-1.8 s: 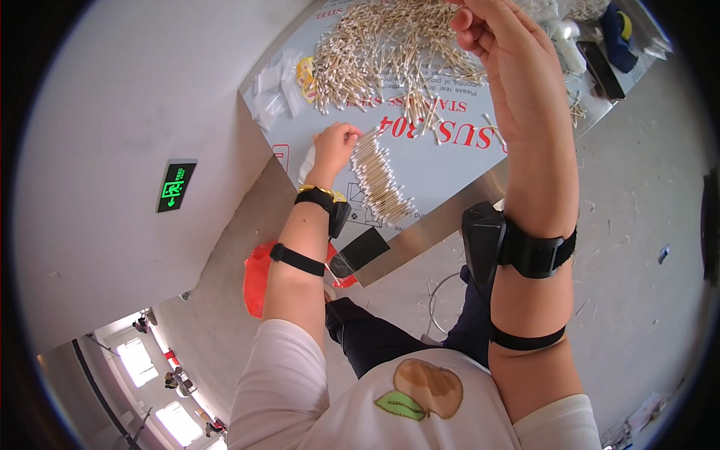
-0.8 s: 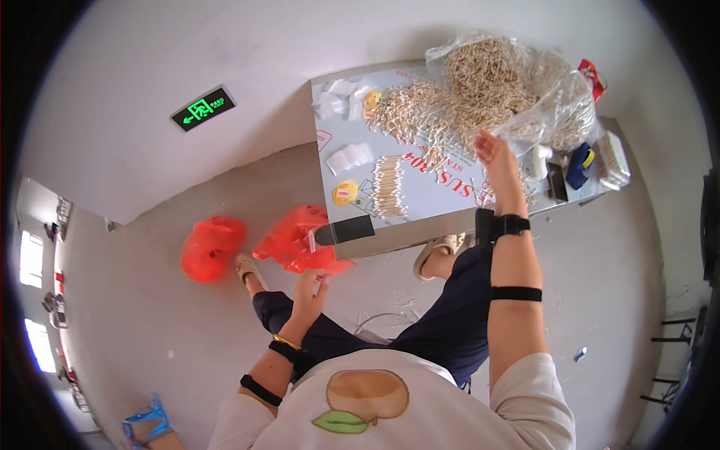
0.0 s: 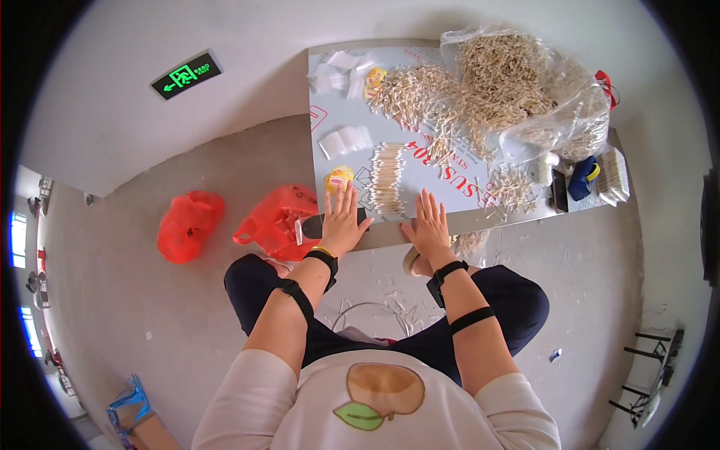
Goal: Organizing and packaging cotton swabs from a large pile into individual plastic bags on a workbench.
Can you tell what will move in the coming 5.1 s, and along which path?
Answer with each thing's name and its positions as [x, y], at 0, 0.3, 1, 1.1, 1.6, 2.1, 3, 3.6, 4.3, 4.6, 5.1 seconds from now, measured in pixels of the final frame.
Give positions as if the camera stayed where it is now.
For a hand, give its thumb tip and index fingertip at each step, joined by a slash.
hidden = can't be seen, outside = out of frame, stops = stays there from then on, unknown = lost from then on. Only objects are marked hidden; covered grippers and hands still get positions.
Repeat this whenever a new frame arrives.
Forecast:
long row of cotton swabs: [386, 178] [386, 178] [386, 177] [387, 179] [388, 178] [388, 177] [389, 177] [389, 180] [393, 182] [391, 192] [391, 184]
left hand: [370, 219]/[353, 189] [380, 216]/[361, 185] [387, 215]/[368, 184] [387, 216]/[368, 184] [389, 210]/[372, 179] [395, 221]/[393, 192] [393, 195]/[371, 168] unknown
right hand: [403, 224]/[420, 194] [397, 221]/[414, 190] [385, 221]/[403, 190] [386, 223]/[404, 191] [389, 215]/[408, 183] [389, 216]/[408, 183] [387, 205]/[407, 176] [396, 189]/[410, 166] [392, 159]/[404, 138] [387, 164]/[395, 142] [391, 162]/[389, 143]

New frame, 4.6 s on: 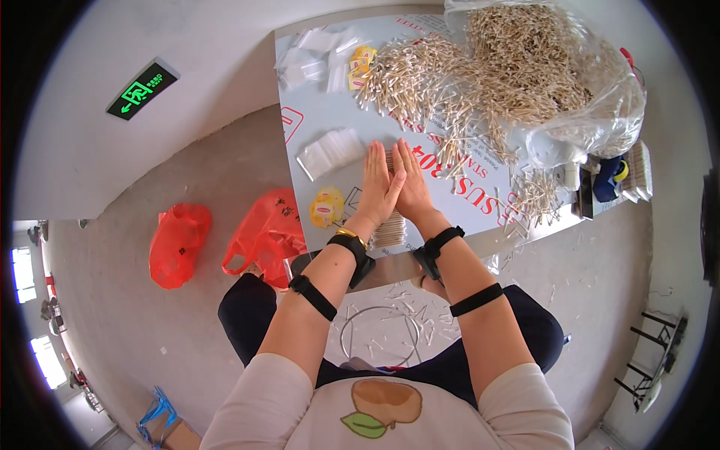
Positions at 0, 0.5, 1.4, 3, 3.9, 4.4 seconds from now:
long row of cotton swabs: [394, 210] [393, 200] [391, 198] [392, 185] stops
left hand: [404, 172]/[379, 141] [385, 178]/[368, 148] [383, 167]/[365, 140] unknown
right hand: [386, 173]/[395, 143] [392, 170]/[387, 146] [402, 168]/[403, 140] [447, 252]/[448, 229] [440, 245]/[436, 226] [425, 259]/[420, 242]

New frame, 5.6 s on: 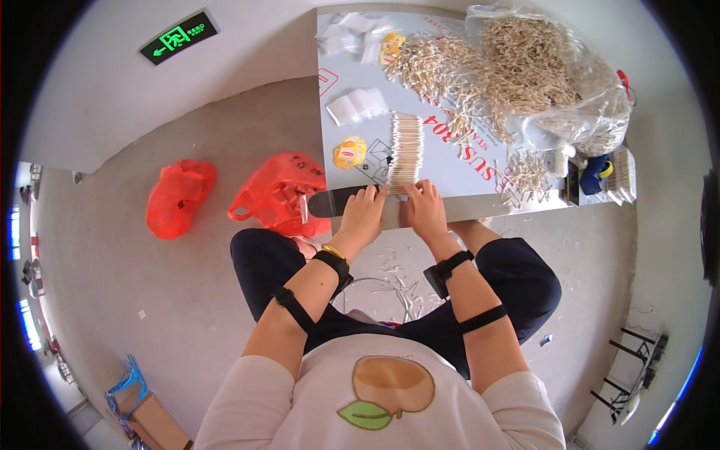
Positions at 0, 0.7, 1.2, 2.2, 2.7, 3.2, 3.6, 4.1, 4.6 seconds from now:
left hand: [376, 214]/[384, 187] [378, 209]/[390, 178] [379, 209]/[390, 179] [380, 205]/[390, 173] [379, 206]/[388, 170] [378, 199]/[375, 170] [403, 193]/[387, 166] [419, 194]/[400, 160] [349, 164]/[336, 153]
right hand: [411, 201]/[403, 185] [409, 198]/[401, 186] [408, 187]/[401, 177] [411, 183]/[404, 172] [413, 186]/[408, 170] [398, 198]/[405, 169] [397, 200]/[406, 172] [396, 205]/[402, 177] [392, 207]/[405, 175]

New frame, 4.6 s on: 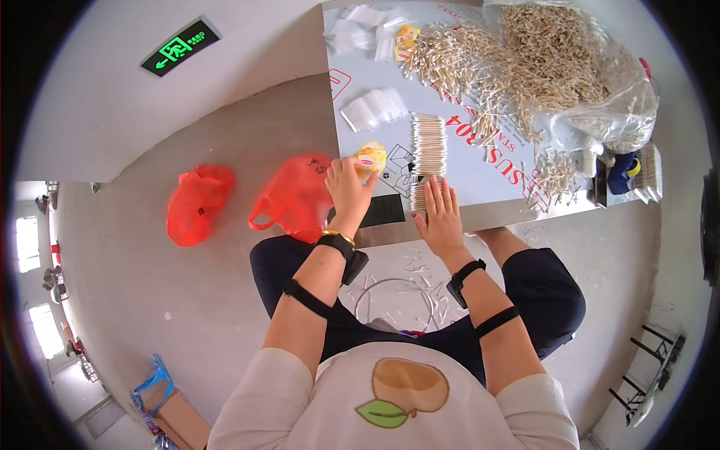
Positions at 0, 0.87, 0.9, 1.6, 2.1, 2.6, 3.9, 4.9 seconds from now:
yellow paper label: [368, 161] [371, 170] [372, 170] [412, 192] [414, 194] [410, 193] hidden hidden
small clear plastic bag: [325, 220] [325, 220] [325, 220] [325, 220] [325, 220] [345, 217] [346, 215] [328, 217]
left hand: [369, 171]/[354, 159] [371, 181]/[366, 179] [372, 182]/[367, 180] [407, 208]/[412, 197] [410, 217]/[414, 197] [348, 228]/[342, 200] [357, 227]/[352, 197] [370, 235]/[361, 207]

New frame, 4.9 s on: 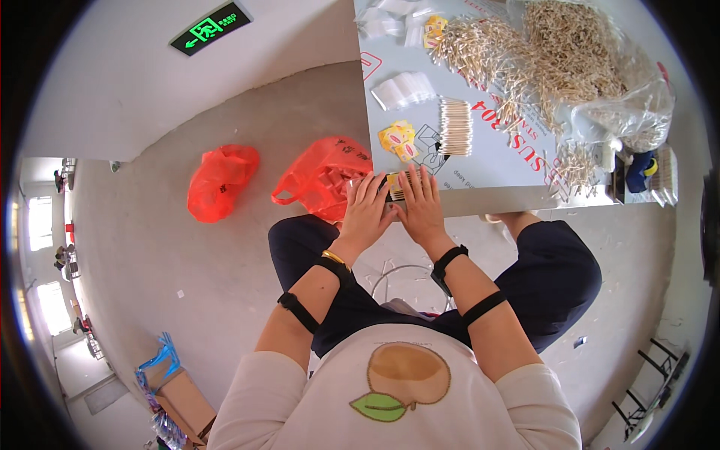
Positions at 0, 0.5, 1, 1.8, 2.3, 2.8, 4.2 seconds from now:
small bunch of cotton swabs: hidden [399, 188] [400, 187] [399, 187] [391, 189] [384, 191] [383, 189]
yellow paper label: hidden [395, 181] [396, 181] [395, 182] [387, 185] [378, 188] [375, 187]
small clear plastic bag: [354, 191] [359, 191] [371, 191] [374, 190] [372, 190] stops
left hand: [395, 212]/[387, 184] [392, 210]/[380, 177] [370, 205]/[372, 171] [377, 205]/[375, 175] [377, 205]/[375, 175] [376, 202]/[372, 172] [371, 183]/[367, 185]

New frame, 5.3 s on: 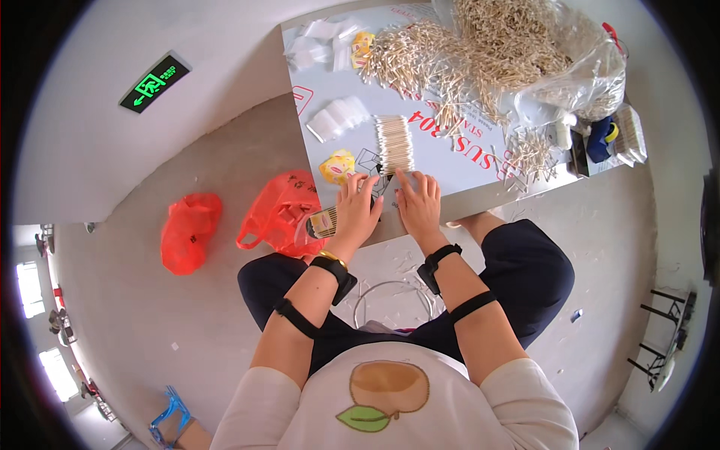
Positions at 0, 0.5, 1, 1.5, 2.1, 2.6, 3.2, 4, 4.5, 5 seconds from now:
left hand: [379, 199]/[376, 177] [386, 195]/[388, 173] [388, 196]/[389, 173] [391, 191]/[390, 168] [389, 188]/[387, 165] [389, 183]/[387, 161] [390, 180]/[386, 159] [388, 172]/[385, 157] [377, 171]/[382, 156] [370, 170]/[376, 165]

